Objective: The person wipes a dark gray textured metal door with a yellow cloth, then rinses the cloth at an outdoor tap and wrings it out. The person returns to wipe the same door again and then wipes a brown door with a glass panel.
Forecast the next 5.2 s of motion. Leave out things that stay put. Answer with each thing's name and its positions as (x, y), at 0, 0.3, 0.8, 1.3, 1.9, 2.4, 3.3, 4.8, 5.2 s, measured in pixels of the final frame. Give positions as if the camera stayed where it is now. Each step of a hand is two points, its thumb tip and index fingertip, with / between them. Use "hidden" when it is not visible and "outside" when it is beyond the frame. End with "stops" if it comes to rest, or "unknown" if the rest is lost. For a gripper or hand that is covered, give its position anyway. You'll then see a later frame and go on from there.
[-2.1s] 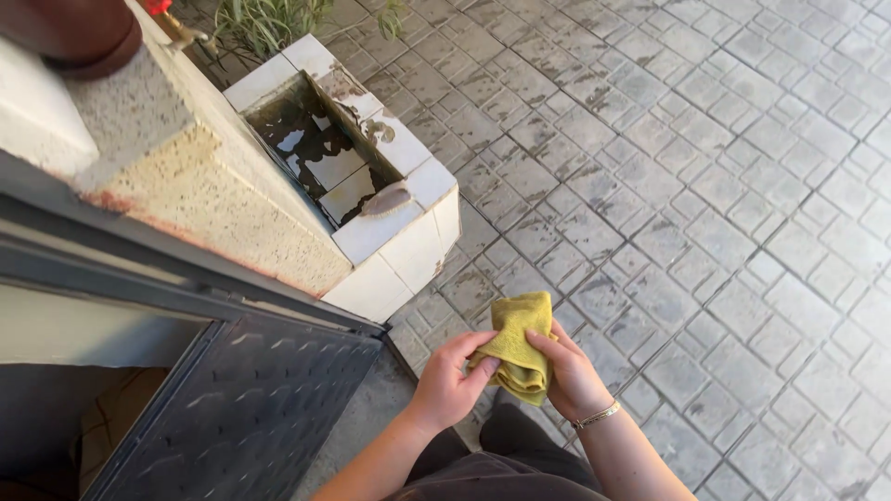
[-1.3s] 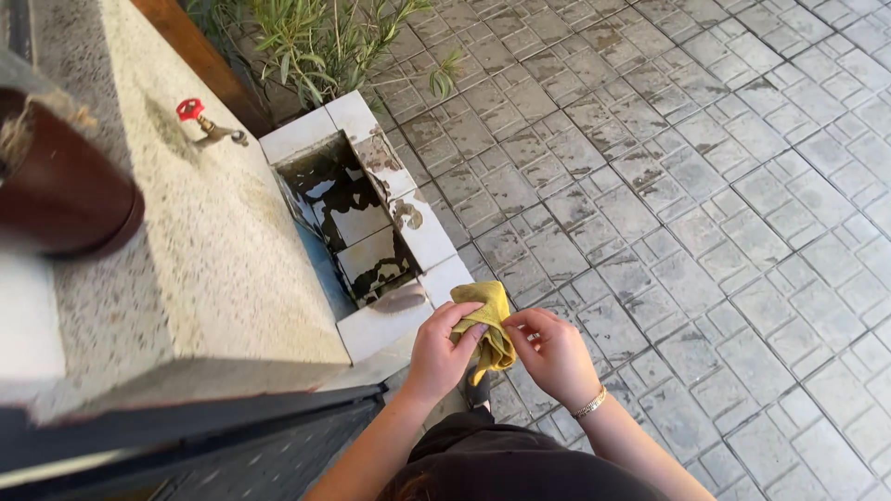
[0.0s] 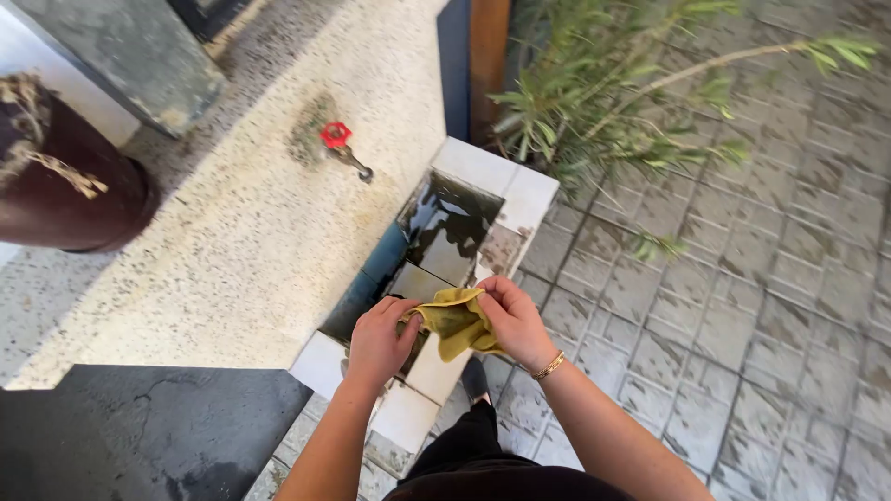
yellow cloth: (455, 320) (453, 254) (415, 216) (397, 227) (393, 231) (405, 223) (384, 218) (364, 273) (374, 266)
red tap handle: (336, 134) (336, 134) (344, 136) (338, 127) (338, 127) (335, 156) stops
left hand: (419, 317)/(421, 305) (365, 216)/(340, 198) (358, 171)/(333, 170) (358, 168)/(329, 172) (350, 166)/(320, 176) (375, 222)/(368, 230) (380, 220)/(365, 225) (331, 287)/(334, 285) (350, 251)/(353, 250)
right hand: (478, 298)/(472, 295) (457, 233)/(451, 233) (403, 201)/(402, 203) (371, 215)/(374, 218) (368, 220)/(372, 223) (359, 221)/(361, 223) (385, 205)/(379, 203) (378, 252)/(378, 251) (361, 240)/(383, 256)

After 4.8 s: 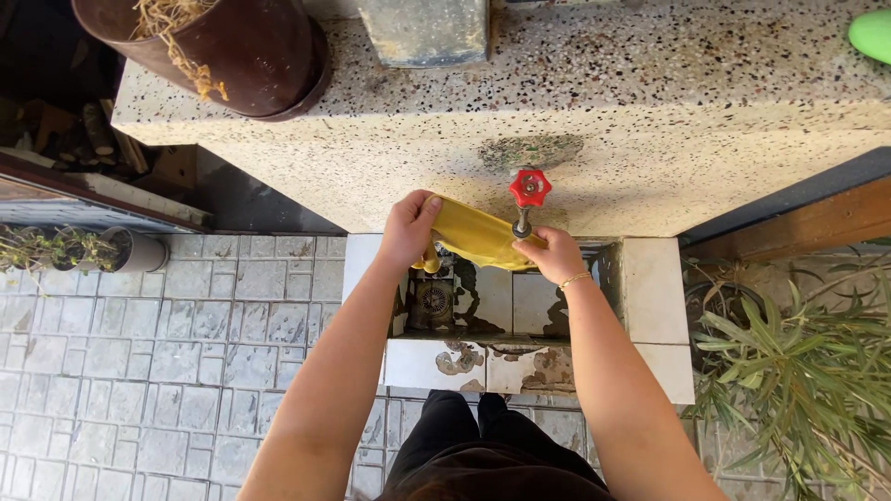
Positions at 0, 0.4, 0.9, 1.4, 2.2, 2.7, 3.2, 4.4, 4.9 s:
yellow cloth: (473, 234) (488, 245) (510, 253) (505, 260) (507, 254) (511, 263) (519, 257) (514, 258) (507, 262)
left hand: (433, 200)/(441, 203) (485, 215)/(492, 218) (494, 217)/(498, 214) (491, 210)/(496, 215) (490, 235)/(489, 239) (497, 252)/(487, 247) (523, 232)/(519, 231) (500, 225)/(507, 236) (506, 232)/(515, 236)
right hand: (513, 246)/(522, 246) (528, 224)/(526, 251) (531, 242)/(523, 247) (512, 230)/(499, 238) (516, 228)/(515, 238) (517, 237)/(524, 249) (539, 227)/(523, 240) (519, 248)/(536, 242) (515, 230)/(506, 242)

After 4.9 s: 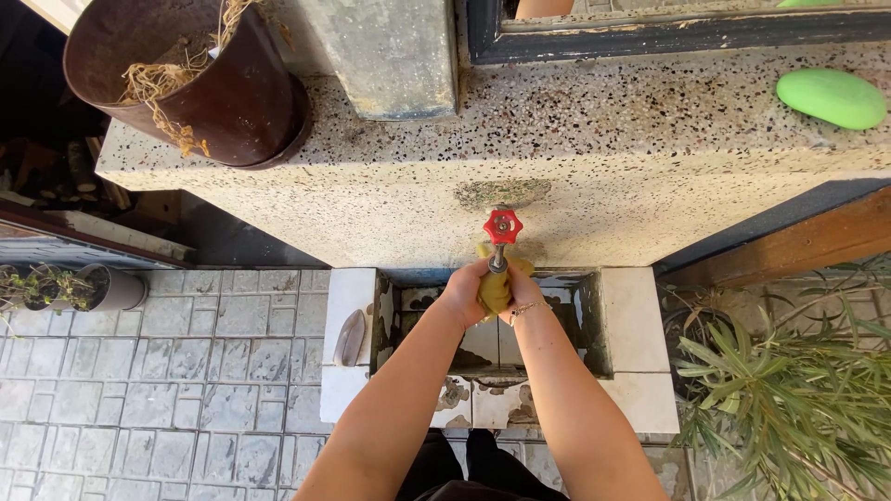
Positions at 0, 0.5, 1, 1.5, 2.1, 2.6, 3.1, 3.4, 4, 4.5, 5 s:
yellow cloth: (496, 285) (478, 292) (499, 301) (506, 305) (500, 303) (498, 303) (495, 320) (485, 323) (477, 324) (505, 381) hidden
left hand: (496, 257)/(504, 261) (459, 253)/(465, 263) (499, 268)/(493, 273) (492, 285)/(487, 289) (498, 279)/(505, 291) (491, 276)/(487, 283) (513, 329)/(501, 332) (465, 293)/(478, 327) (457, 285)/(464, 317) (549, 302)/(517, 320) (596, 357)/(551, 344)
right hand: (504, 254)/(494, 265) (494, 260)/(471, 269) (524, 269)/(493, 293) (520, 274)/(515, 286) (512, 263)/(506, 271) (522, 287)/(529, 282) (503, 292)/(500, 313) (497, 287)/(492, 294) (486, 299)/(492, 326) (485, 360)/(510, 389) (456, 382)/(471, 388)

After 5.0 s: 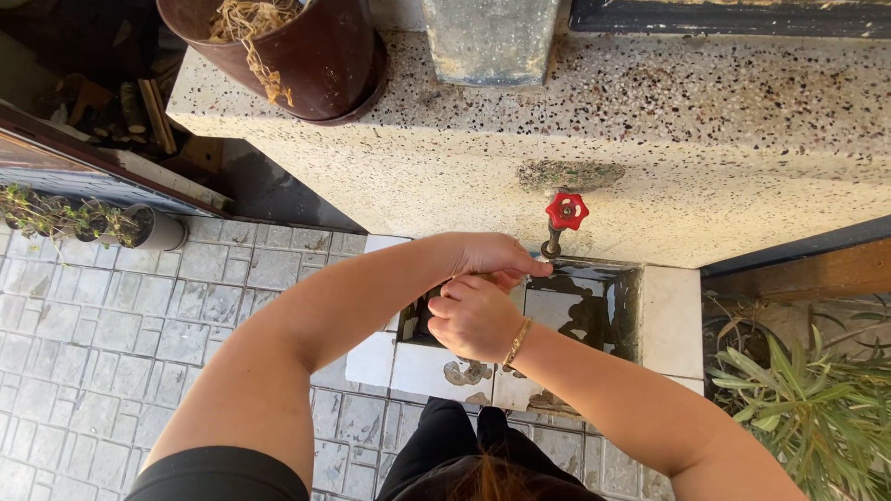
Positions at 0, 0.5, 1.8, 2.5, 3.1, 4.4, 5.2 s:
yellow cloth: hidden hidden (482, 273) (472, 274) (463, 296) (316, 274) (205, 25)
red tap handle: (565, 210) (565, 210) (565, 210) (584, 210) (644, 208) hidden hidden
left hand: (552, 272)/(507, 266) (541, 273)/(513, 276) (526, 243)/(504, 261) (428, 219)/(445, 238) (409, 248)/(421, 275) (286, 232)/(300, 255) (195, 21)/(203, 26)
right hand: (430, 317)/(445, 322) (437, 302)/(444, 304) (433, 306)/(449, 306) (583, 232)/(567, 204) (614, 208)/(635, 197) (307, 263)/(300, 246) (222, 16)/(226, 15)

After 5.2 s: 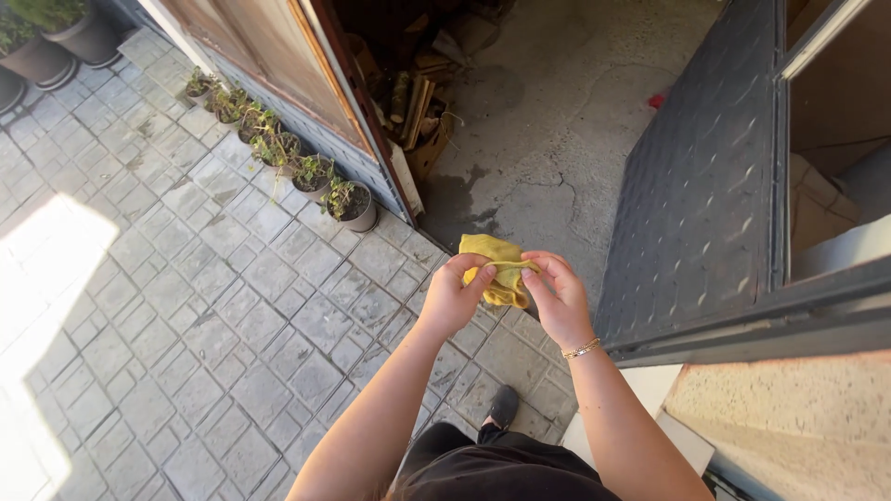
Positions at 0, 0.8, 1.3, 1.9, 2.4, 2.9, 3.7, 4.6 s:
yellow cloth: (497, 269) (466, 121) (429, 52) (463, 44) outside outside outside outside
gray and brown metal door with glass panels: (703, 188) (703, 188) (703, 188) (703, 188) (703, 188) (703, 188) (703, 188) outside
left hand: (494, 267)/(493, 266) (443, 65)/(446, 73) outside (423, 17)/(419, 21) outside outside outside outside
right hand: (524, 270)/(523, 265) (487, 173)/(495, 163) (459, 96)/(464, 93) (516, 35)/(520, 36) outside outside outside outside

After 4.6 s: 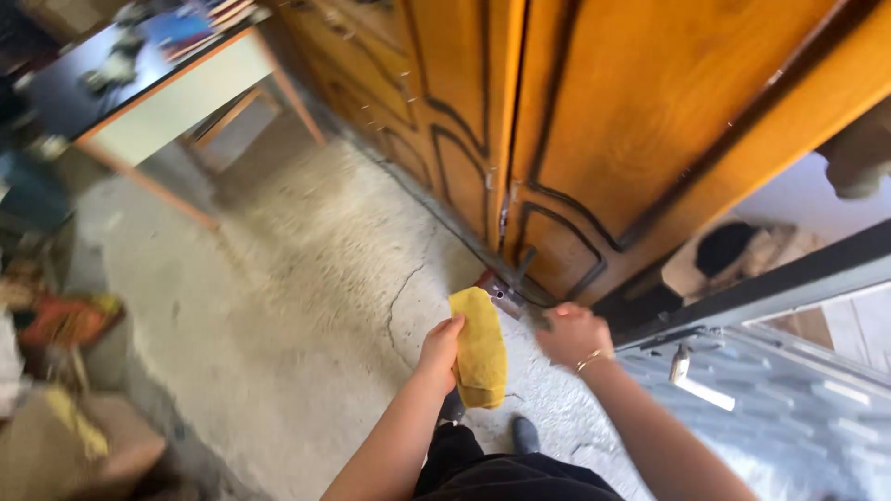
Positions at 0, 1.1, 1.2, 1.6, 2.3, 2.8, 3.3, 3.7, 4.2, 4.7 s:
yellow cloth: (477, 347) (592, 403) (613, 423) outside outside outside outside outside outside outside
gray and brown metal door with glass panels: (752, 397) outside outside outside outside outside outside outside outside outside
left hand: (465, 315)/(469, 319) (611, 382)/(604, 380) (634, 403)/(625, 399) (745, 499)/(729, 485) outside outside outside outside outside outside
right hand: (538, 332)/(547, 319) (636, 488)/(649, 486) outside outside outside outside outside outside outside outside

